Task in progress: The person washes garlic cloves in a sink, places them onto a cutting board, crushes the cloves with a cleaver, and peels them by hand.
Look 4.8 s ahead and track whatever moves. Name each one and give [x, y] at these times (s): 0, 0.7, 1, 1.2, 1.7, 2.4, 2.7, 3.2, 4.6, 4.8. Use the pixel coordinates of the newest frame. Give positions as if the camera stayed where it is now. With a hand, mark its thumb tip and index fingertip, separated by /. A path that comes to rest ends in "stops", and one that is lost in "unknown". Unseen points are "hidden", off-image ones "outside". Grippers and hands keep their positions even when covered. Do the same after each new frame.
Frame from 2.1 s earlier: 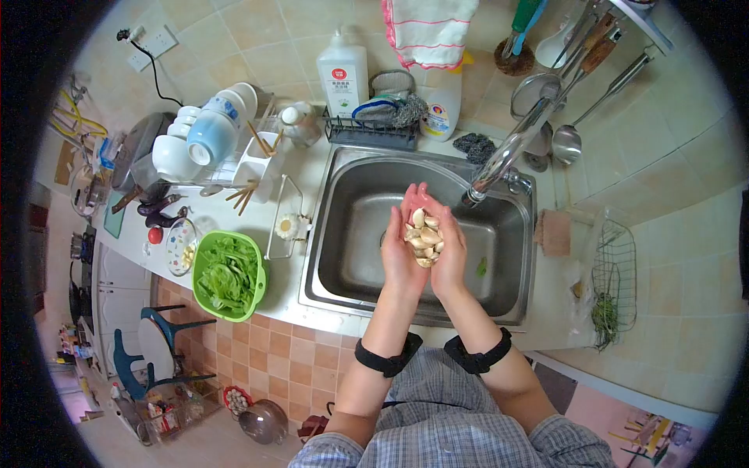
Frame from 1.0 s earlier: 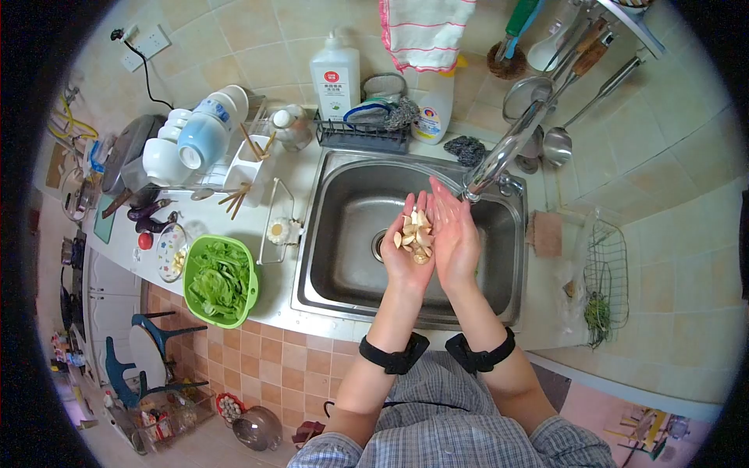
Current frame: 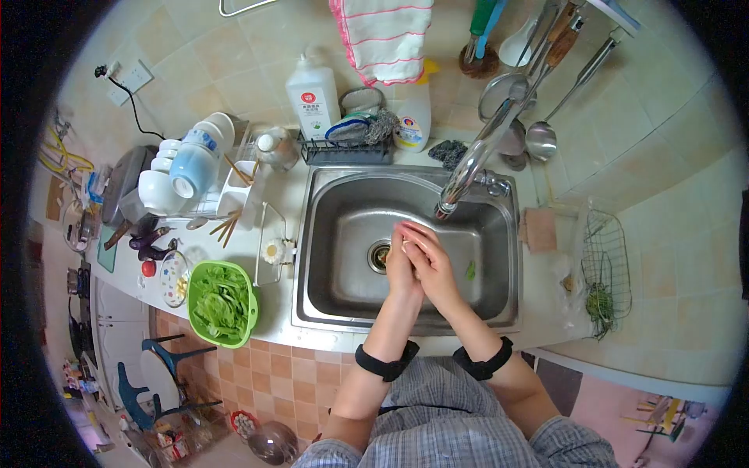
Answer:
handful of garlic cloves: [405, 246] [424, 248] [423, 242] [425, 242] [432, 235] stops
left hand: [394, 229]/[412, 225] [407, 230]/[415, 222] [410, 222]/[418, 217] [414, 221]/[421, 219] [422, 214]/[431, 211] stops
right hand: [407, 247]/[403, 225] [470, 222]/[444, 212] [493, 208]/[487, 210] [502, 177]/[497, 184] [501, 182]/[498, 190] [502, 182]/[499, 193] [498, 180]/[499, 189] [503, 178]/[496, 190] [501, 178]/[502, 190] [498, 180]/[502, 188]

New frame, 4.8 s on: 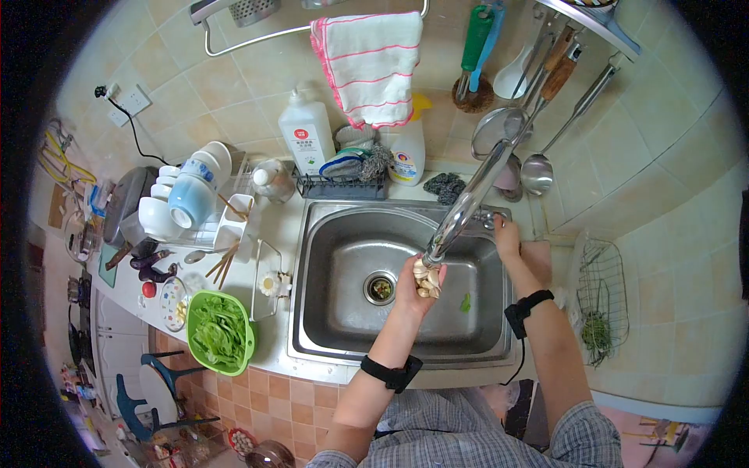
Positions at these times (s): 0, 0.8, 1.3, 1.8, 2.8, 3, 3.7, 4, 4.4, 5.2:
handful of garlic cloves: [426, 280] [412, 271] [420, 272] [422, 283] [417, 284] [417, 284] [412, 273] [420, 277] hidden hidden
left hand: [417, 255]/[426, 254] [402, 252]/[412, 241] [401, 250]/[418, 239] [404, 253]/[426, 247] [402, 259]/[412, 256] [398, 255]/[420, 255] [391, 248]/[413, 237] [393, 245]/[414, 233] [402, 245]/[416, 237] [417, 245]/[423, 234]
right hand: [493, 215]/[497, 221] [412, 255]/[409, 237] [421, 262]/[416, 257] [427, 251]/[417, 258] [418, 244]/[412, 255] [415, 248]/[411, 261] [416, 245]/[409, 250] [426, 255]/[418, 251] [412, 255]/[412, 247] [430, 255]/[423, 248]

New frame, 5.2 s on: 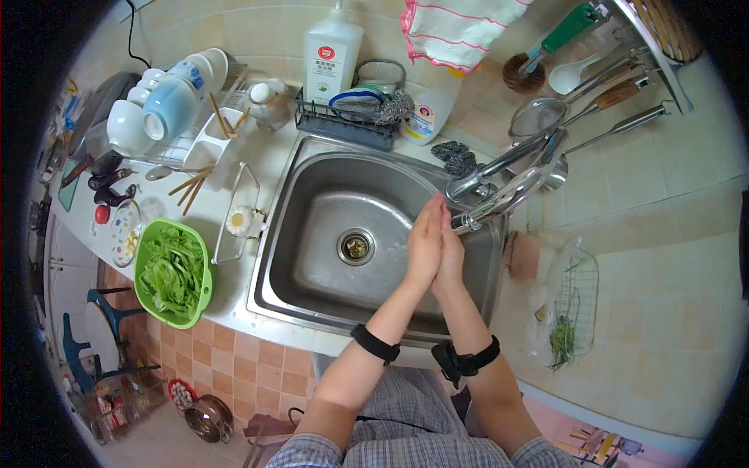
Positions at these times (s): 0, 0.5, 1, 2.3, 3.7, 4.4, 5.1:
handful of garlic cloves: hidden hidden [429, 230] [425, 239] [391, 248] [438, 252] [421, 238]
left hand: [435, 207]/[439, 197] [442, 219]/[445, 207] [423, 205]/[439, 199] [417, 213]/[432, 203] [379, 225]/[385, 215] [429, 222]/[447, 224] [418, 214]/[430, 211]
right hand: [444, 221]/[433, 212] [447, 204]/[424, 193] [436, 216]/[428, 203] [434, 213]/[433, 196] [418, 216]/[418, 217] [458, 231]/[446, 225] [439, 205]/[424, 199]

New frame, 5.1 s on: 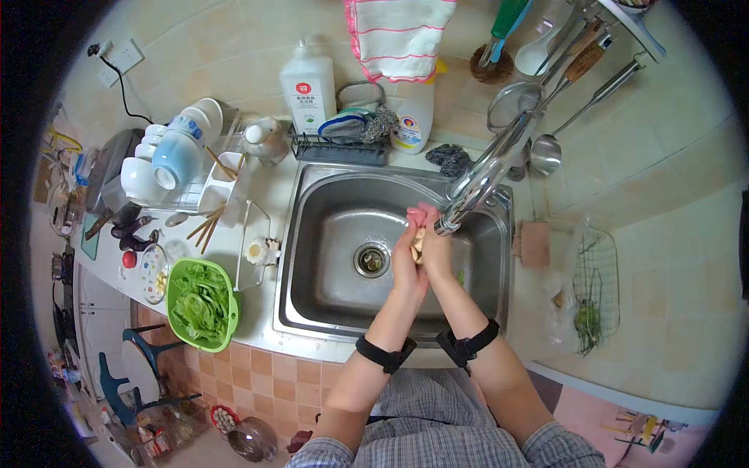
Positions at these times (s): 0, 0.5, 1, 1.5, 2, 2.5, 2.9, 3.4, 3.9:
handful of garlic cloves: [418, 243] [429, 244] [437, 246] [439, 253] hidden hidden hidden [379, 289] [388, 299]
left hand: [410, 222]/[422, 217] [420, 219]/[426, 220] [431, 221]/[439, 223] [435, 229]/[441, 230] [417, 242]/[426, 234] [401, 247]/[417, 230] [384, 253]/[402, 236] [366, 265]/[378, 245] [365, 280]/[376, 258]
right hand: [430, 210]/[417, 206] [461, 210]/[447, 202] [498, 217]/[497, 214] [498, 210]/[504, 194] [426, 231]/[419, 217] [411, 256]/[404, 235] [397, 260]/[390, 256] [387, 259]/[372, 265] [396, 264]/[385, 270]

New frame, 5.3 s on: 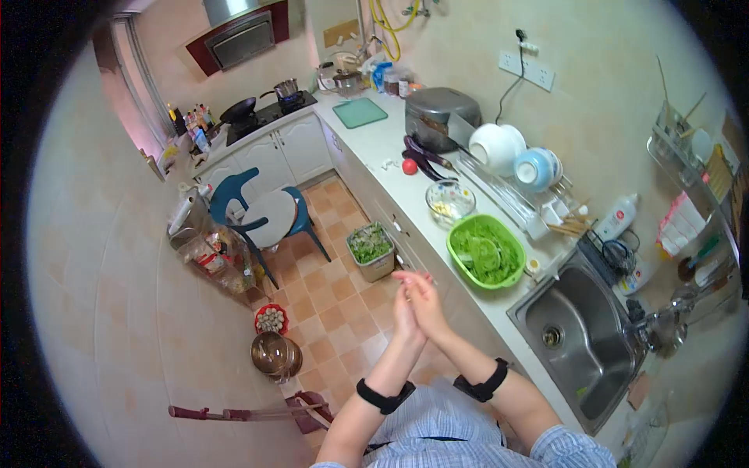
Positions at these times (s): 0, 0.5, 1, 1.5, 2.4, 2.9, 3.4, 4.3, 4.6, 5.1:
left hand: [410, 277]/[424, 268] [320, 230]/[326, 224] [329, 171]/[340, 171] [349, 161]/[356, 161] [360, 118]/[364, 121] [350, 105]/[354, 107] [356, 102]/[361, 104] [353, 100]/[357, 103] [350, 109]/[352, 107] [347, 110]/[352, 109]
right hand: [408, 280]/[397, 277] [318, 213]/[312, 214] [332, 165]/[328, 165] [342, 139]/[339, 141] [352, 103]/[356, 104] [352, 99]/[354, 102] [367, 102]/[362, 103] [360, 110]/[364, 106] [354, 106]/[357, 101] [344, 109]/[347, 107]

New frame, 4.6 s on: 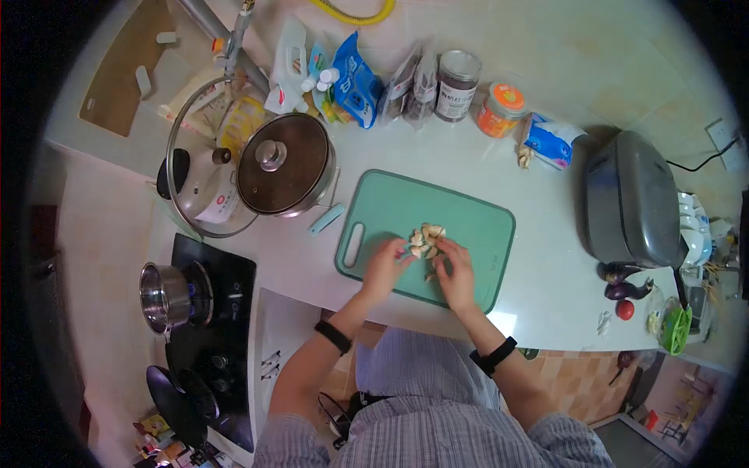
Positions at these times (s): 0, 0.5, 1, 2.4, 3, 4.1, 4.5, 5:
small garlic clove: [429, 277] [429, 277] [432, 278] [436, 274] [440, 277] [439, 295] [448, 275] [452, 288]
left hand: [413, 258]/[403, 245] [407, 263]/[407, 248] [407, 257]/[410, 235] [429, 277]/[432, 268] [434, 276]/[437, 268] [436, 283]/[442, 286] [447, 286]/[451, 275] [446, 296]/[452, 281]
right hand: [444, 261]/[440, 244] [430, 289]/[432, 278] [439, 281]/[438, 277] [444, 280]/[445, 272] [441, 283]/[459, 272] [445, 303]/[460, 292] [464, 298]/[470, 285] [462, 301]/[469, 292]

